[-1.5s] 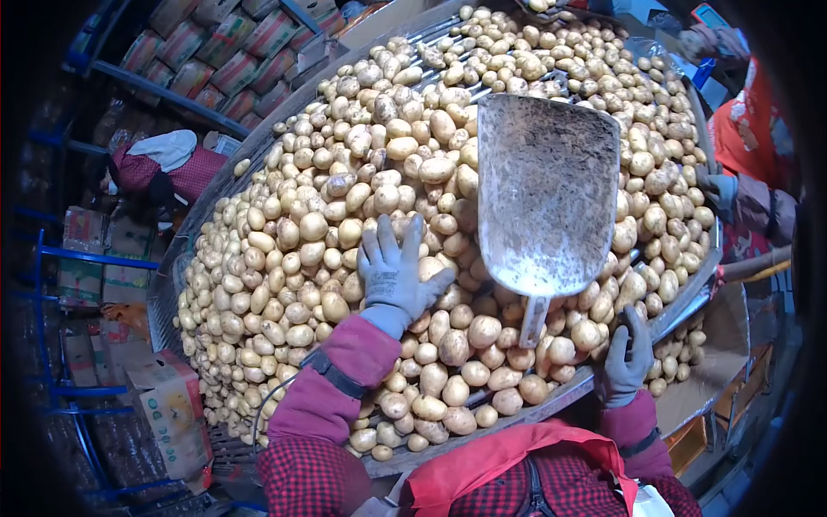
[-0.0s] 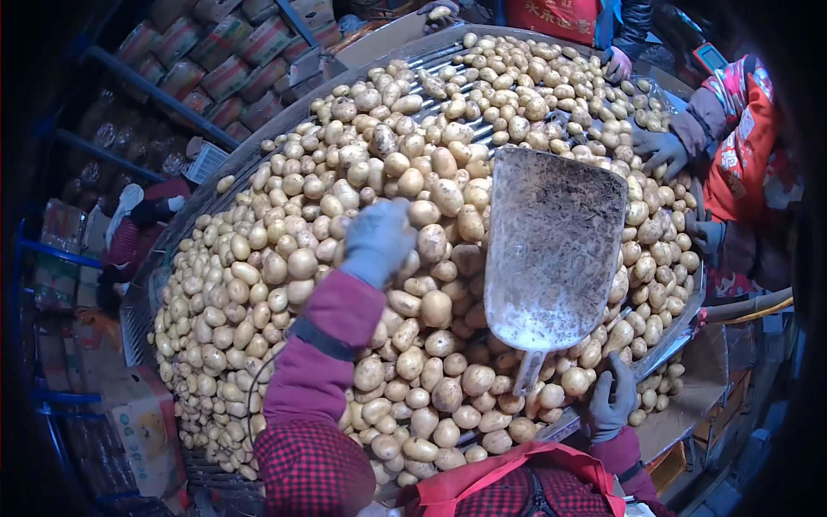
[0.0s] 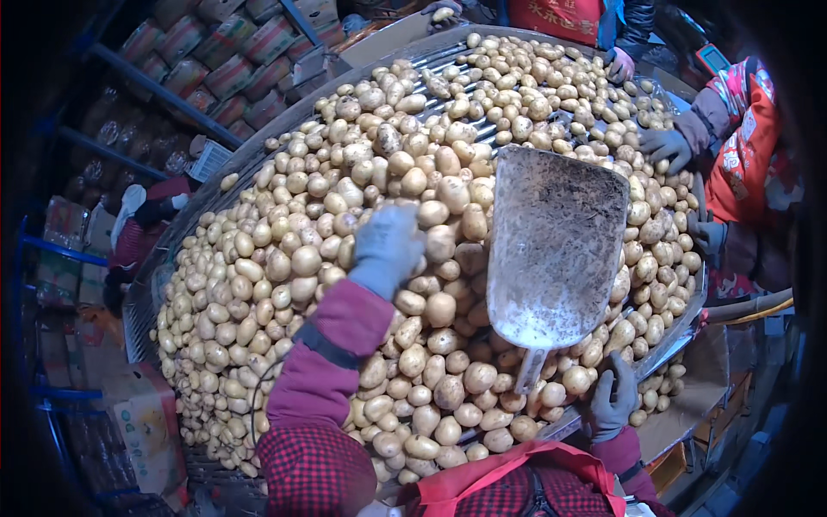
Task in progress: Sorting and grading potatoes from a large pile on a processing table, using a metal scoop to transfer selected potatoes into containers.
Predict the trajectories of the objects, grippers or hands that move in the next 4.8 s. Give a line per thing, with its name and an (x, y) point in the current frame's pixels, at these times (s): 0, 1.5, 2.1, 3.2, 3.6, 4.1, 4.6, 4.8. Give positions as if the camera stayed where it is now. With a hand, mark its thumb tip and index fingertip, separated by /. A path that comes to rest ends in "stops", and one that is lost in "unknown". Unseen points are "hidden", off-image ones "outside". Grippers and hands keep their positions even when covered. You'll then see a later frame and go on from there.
metal scoop: (556, 252) (556, 252) (529, 233) (610, 324) (636, 332) (639, 330) (639, 340) (636, 339)
round blemished potato: hidden hidden (591, 399) (595, 360) (614, 362) (617, 366) (615, 375) (613, 374)
oval blemished potato: hidden hidden (569, 404) (610, 381) (630, 378) stops
left hand: (419, 233)/(412, 212) (516, 398)/(543, 368) (495, 279)/(479, 252) (562, 367)/(547, 334) (473, 280)/(469, 212) (453, 221)/(469, 170) (431, 146)/(415, 115) (345, 148)/(325, 140)
right hand: (609, 375)/(615, 356) (568, 402)/(531, 375) (620, 384)/(574, 365) (602, 399)/(576, 384) (615, 414)/(619, 383) (632, 390)/(619, 372) stops

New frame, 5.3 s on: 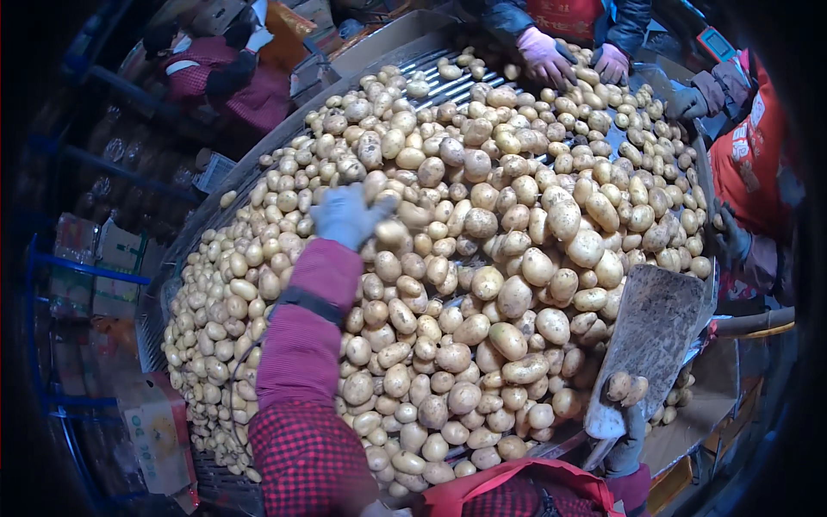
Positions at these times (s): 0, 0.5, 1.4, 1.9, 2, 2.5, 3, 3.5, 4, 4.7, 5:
metal scoop: (643, 346) (641, 334) (647, 343) (641, 340) (643, 335) (654, 308) (481, 297) (483, 279) (488, 274) (479, 280) (468, 293)
round blemished potato: (618, 386) (615, 375) (620, 385) (615, 382) (618, 378) (621, 362) (479, 347) (485, 329) (488, 329) (481, 330) (469, 343)
oval blemished potato: (636, 390) (634, 381) (639, 387) (635, 385) (638, 382) (641, 374) (506, 348) (510, 330) (513, 331) (509, 331) (497, 344)
left hand: (392, 197)/(354, 189) (459, 298)/(439, 251) (392, 302)/(362, 233) (414, 226)/(379, 175) (398, 241)/(364, 192) (405, 375)/(389, 342) (386, 444)/(365, 417) (299, 428)/(268, 414) (240, 397)/(229, 382) (243, 400)/(236, 386) (245, 393)/(236, 380)
right hand: (634, 405)/(620, 386) (635, 396)/(619, 377) (640, 404)/(628, 386) (637, 401)/(626, 382) (638, 400)/(627, 383) (639, 395)/(623, 371) (518, 358)/(488, 341) (522, 341)/(495, 328) (527, 341)/(502, 326) (520, 344)/(494, 335) (508, 349)/(478, 344)

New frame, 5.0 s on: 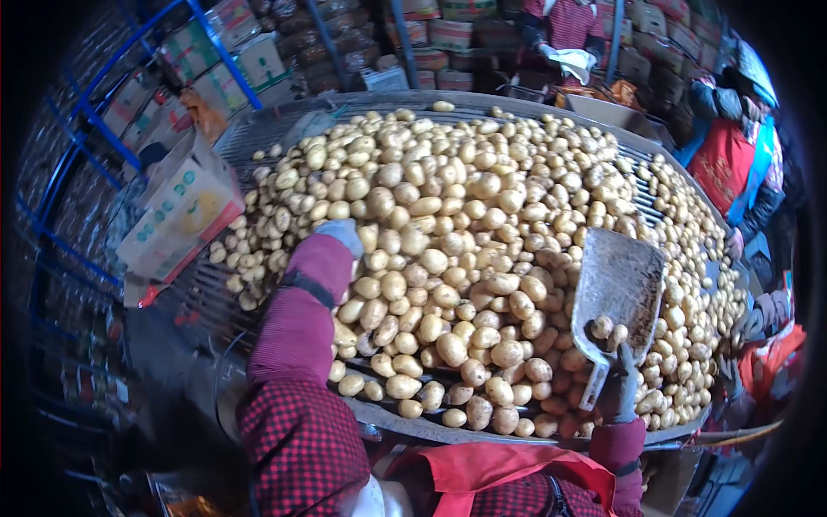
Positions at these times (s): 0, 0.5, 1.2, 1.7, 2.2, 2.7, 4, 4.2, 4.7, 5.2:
pale oblong spotted potato: hidden hidden hidden (573, 273) (622, 315) (625, 311) (622, 309) (621, 310) (622, 310) (613, 312)
left hand: (359, 243)/(353, 228) (362, 252)/(352, 240) (361, 263)/(347, 247) (576, 284)/(582, 256) (436, 270)/(425, 238) (374, 297)/(343, 268) (298, 303)/(294, 299) (328, 294)/(321, 293) (374, 265)/(360, 260) (542, 268)/(540, 239)

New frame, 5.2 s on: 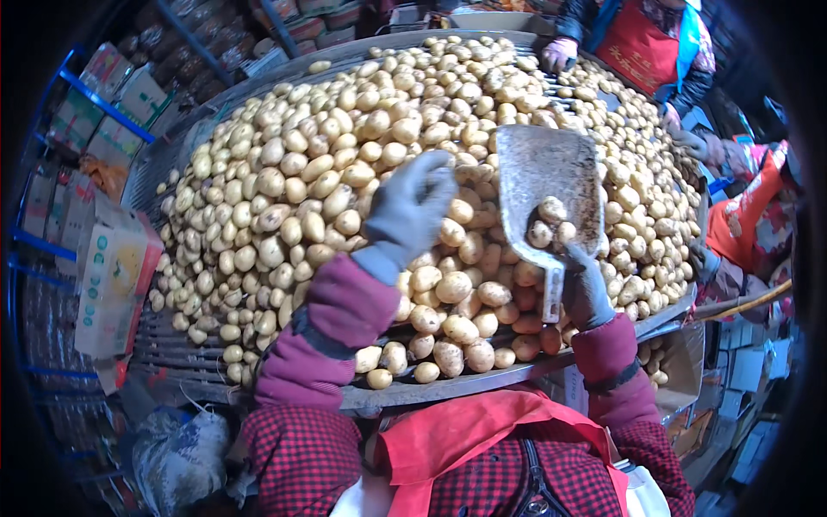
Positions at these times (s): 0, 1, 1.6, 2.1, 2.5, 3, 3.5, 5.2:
metal scoop: (550, 198) (541, 204) (541, 205) (537, 207) (611, 234) (654, 379) (646, 375) (648, 344)
round blemished potato: (539, 234) (534, 242) (534, 247) (527, 246) (595, 278) (626, 390) (616, 388) (620, 360)
oval blemished potato: (565, 237) (557, 245) (556, 249) (549, 252) (614, 289) (632, 408) (623, 406) (628, 376)
pale oblong spotted potato: (552, 209) (553, 215) (554, 220) (551, 221) (622, 257) (652, 393) (642, 392) (645, 360)
small dark rotten potato: hidden (532, 221) (533, 224) (537, 227) (606, 257) (641, 386) (632, 385) (635, 354)
yellow potato with dark spot: hidden (395, 188) (533, 201) (532, 205) (591, 237) (649, 367) (632, 366) (635, 336)
left hand: (451, 188)/(441, 159) (397, 202)/(392, 172) (468, 172)/(459, 133) (391, 178)/(389, 151) (384, 173)/(384, 148) (462, 199)/(467, 165) (553, 287)/(571, 273) (497, 154)/(491, 124)
right hand: (572, 235)/(539, 242) (567, 251)/(545, 247) (559, 255)/(536, 257) (551, 260)/(531, 262) (618, 304)/(600, 293) (629, 419)/(623, 404) (608, 418)/(615, 405) (607, 395)/(623, 383)

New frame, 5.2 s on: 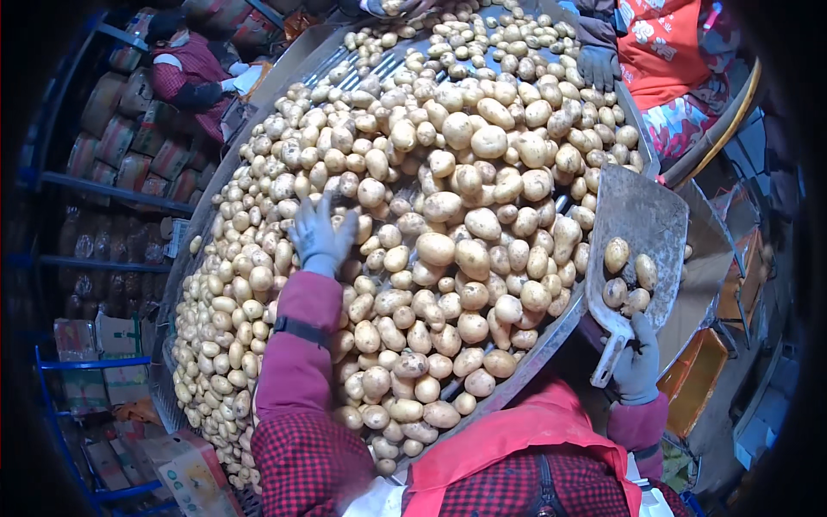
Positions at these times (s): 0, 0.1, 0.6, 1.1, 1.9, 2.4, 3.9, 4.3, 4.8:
metal scoop: (637, 252) (634, 246) (621, 264) (679, 391) (594, 502) (605, 505) (584, 238) (551, 206) (485, 213)
round blemished potato: (615, 292) (612, 289) (601, 305) (653, 416) outside hidden hidden hidden hidden
oval blemished potato: (636, 302) (634, 298) (624, 315) (662, 429) outside hidden hidden hidden hidden
pale oblong spotted potato: (645, 271) (643, 267) (635, 284) (679, 410) (593, 503) hidden hidden hidden hidden
small dark rotten potato: (629, 274) (626, 271) (616, 286) (667, 407) (583, 511) hidden hidden hidden hidden
yellow potato with dark spot: (616, 255) (613, 253) (601, 267) (665, 390) (579, 502) hidden hidden hidden hidden
large scarred potato: hidden hidden hidden hidden hidden hidden (477, 221) (441, 237) (506, 241)
left hand: (344, 213)/(319, 191) (353, 246)/(332, 216) (365, 272)/(348, 232) (344, 252)/(331, 218) (364, 254)/(339, 223) (352, 255)/(336, 222) (455, 267)/(488, 231) (457, 255)/(431, 192) (304, 301)/(276, 276)
right hand: (622, 340)/(634, 312) (620, 335)/(631, 308) (618, 336)/(606, 324) (649, 440)/(646, 429) outside outside (623, 327)/(618, 307) (606, 264)/(586, 251) (554, 258)/(542, 254)

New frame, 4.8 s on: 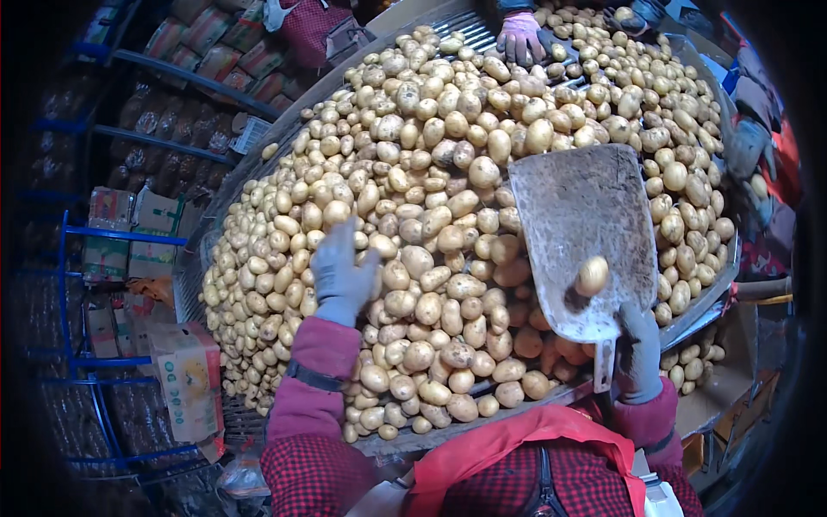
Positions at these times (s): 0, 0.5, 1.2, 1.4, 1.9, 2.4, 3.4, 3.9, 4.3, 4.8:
metal scoop: (584, 242) (580, 240) (560, 253) (559, 251) (555, 250) (552, 250) (560, 247) (562, 253) (571, 251) (571, 251)
large scarred potato: (591, 277) (582, 295) (560, 304) (558, 303) (559, 303) (558, 303) (561, 299) (574, 303) (584, 299) (586, 299)
smooth round yellow potato: hidden hidden (609, 282) (591, 278) (554, 266) (552, 266) hidden hidden hidden hidden
large lumpy potato: hidden hidden hidden hidden hidden (422, 257) (567, 216) (574, 221) (583, 216) (584, 215)
left hand: (378, 250)/(358, 216) (367, 209)/(349, 187) (421, 269)/(423, 244) (420, 273)/(430, 241) (426, 285)/(435, 253) (421, 262)/(431, 224) (544, 287)/(566, 275) (342, 254)/(317, 218) (355, 365)/(338, 332) (404, 354)/(392, 311)
right hand: (624, 313)/(615, 303) (628, 304)/(616, 302) (612, 312)/(593, 302) (611, 306)/(594, 296) (611, 305)/(594, 302) (611, 302)/(593, 294) (607, 301)/(593, 292) (618, 298)/(596, 290) (628, 301)/(613, 298) (634, 301)/(618, 298)

